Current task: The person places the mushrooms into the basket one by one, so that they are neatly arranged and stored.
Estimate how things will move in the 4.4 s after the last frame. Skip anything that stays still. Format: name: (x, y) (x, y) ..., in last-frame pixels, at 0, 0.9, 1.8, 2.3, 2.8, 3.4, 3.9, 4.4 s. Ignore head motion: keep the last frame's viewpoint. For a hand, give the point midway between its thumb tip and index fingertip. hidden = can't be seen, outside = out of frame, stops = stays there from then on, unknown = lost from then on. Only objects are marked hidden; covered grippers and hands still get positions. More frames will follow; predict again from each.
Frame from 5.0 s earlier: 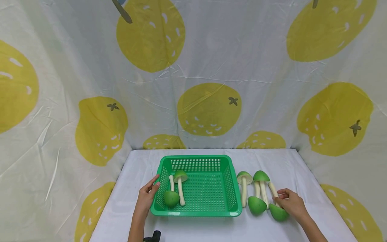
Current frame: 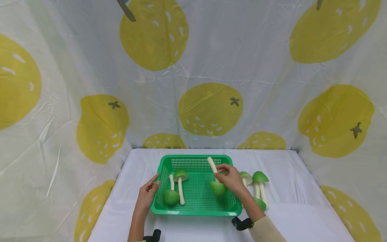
green-capped toy mushroom: (216, 180) (202, 185) (193, 192) (191, 196) (192, 196) stops
right hand: (219, 171) (205, 178) (196, 185) (196, 185) (197, 185) (198, 185) (201, 182) (210, 177)

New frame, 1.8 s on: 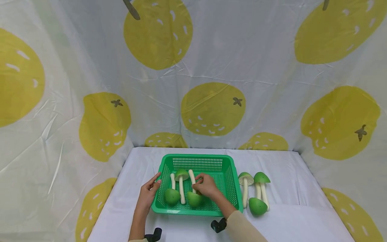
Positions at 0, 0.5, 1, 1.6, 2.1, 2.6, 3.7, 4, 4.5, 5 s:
right hand: (197, 184) (197, 185) (198, 185) (199, 184) (202, 182) (211, 177) (233, 170) (240, 171) (251, 174) (259, 178)

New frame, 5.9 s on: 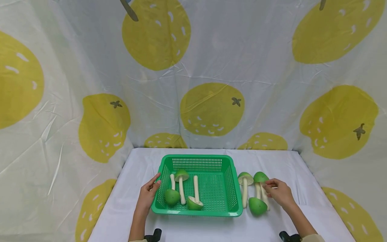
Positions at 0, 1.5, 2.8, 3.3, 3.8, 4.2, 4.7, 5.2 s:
green-capped toy mushroom: (262, 186) (264, 186) (266, 181) (265, 175) (261, 171) (254, 167) (244, 166) (229, 167)
right hand: (270, 186) (270, 193) (272, 187) (270, 182) (266, 179) (259, 175) (248, 173) (234, 174)

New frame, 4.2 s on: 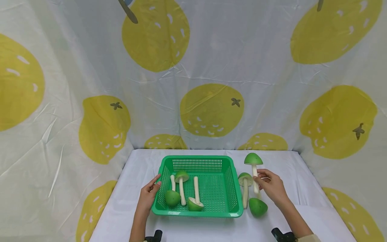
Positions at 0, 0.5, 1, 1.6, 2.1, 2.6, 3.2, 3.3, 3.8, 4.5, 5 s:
green-capped toy mushroom: (254, 167) (244, 166) (229, 168) (219, 170) (213, 172) (209, 176) (205, 180) (205, 181) (204, 185) stops
right hand: (259, 175) (248, 174) (234, 175) (224, 177) (218, 179) (213, 184) (210, 186) (210, 186) (210, 192) stops

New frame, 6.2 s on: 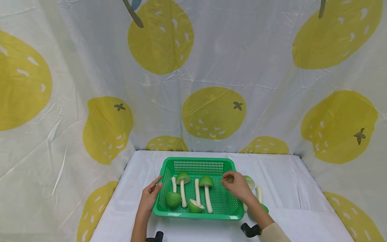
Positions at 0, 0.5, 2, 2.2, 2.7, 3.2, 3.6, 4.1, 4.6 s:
right hand: (225, 181) (234, 178) (264, 187) (266, 190) (269, 193) (266, 195) (264, 196) (267, 195) (272, 192)

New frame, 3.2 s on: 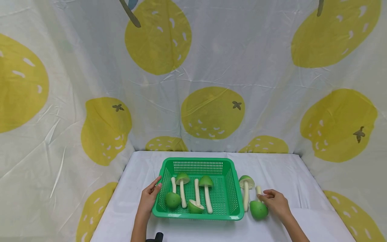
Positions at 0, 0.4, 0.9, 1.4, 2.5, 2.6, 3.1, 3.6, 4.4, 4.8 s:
green-capped toy mushroom: (259, 204) (259, 204) (262, 203) (267, 200) (255, 187) (252, 186) (243, 182) (234, 183) (225, 186) (220, 188)
right hand: (266, 195) (264, 196) (267, 195) (272, 191) (260, 178) (258, 176) (248, 172) (238, 173) (228, 176) (223, 177)

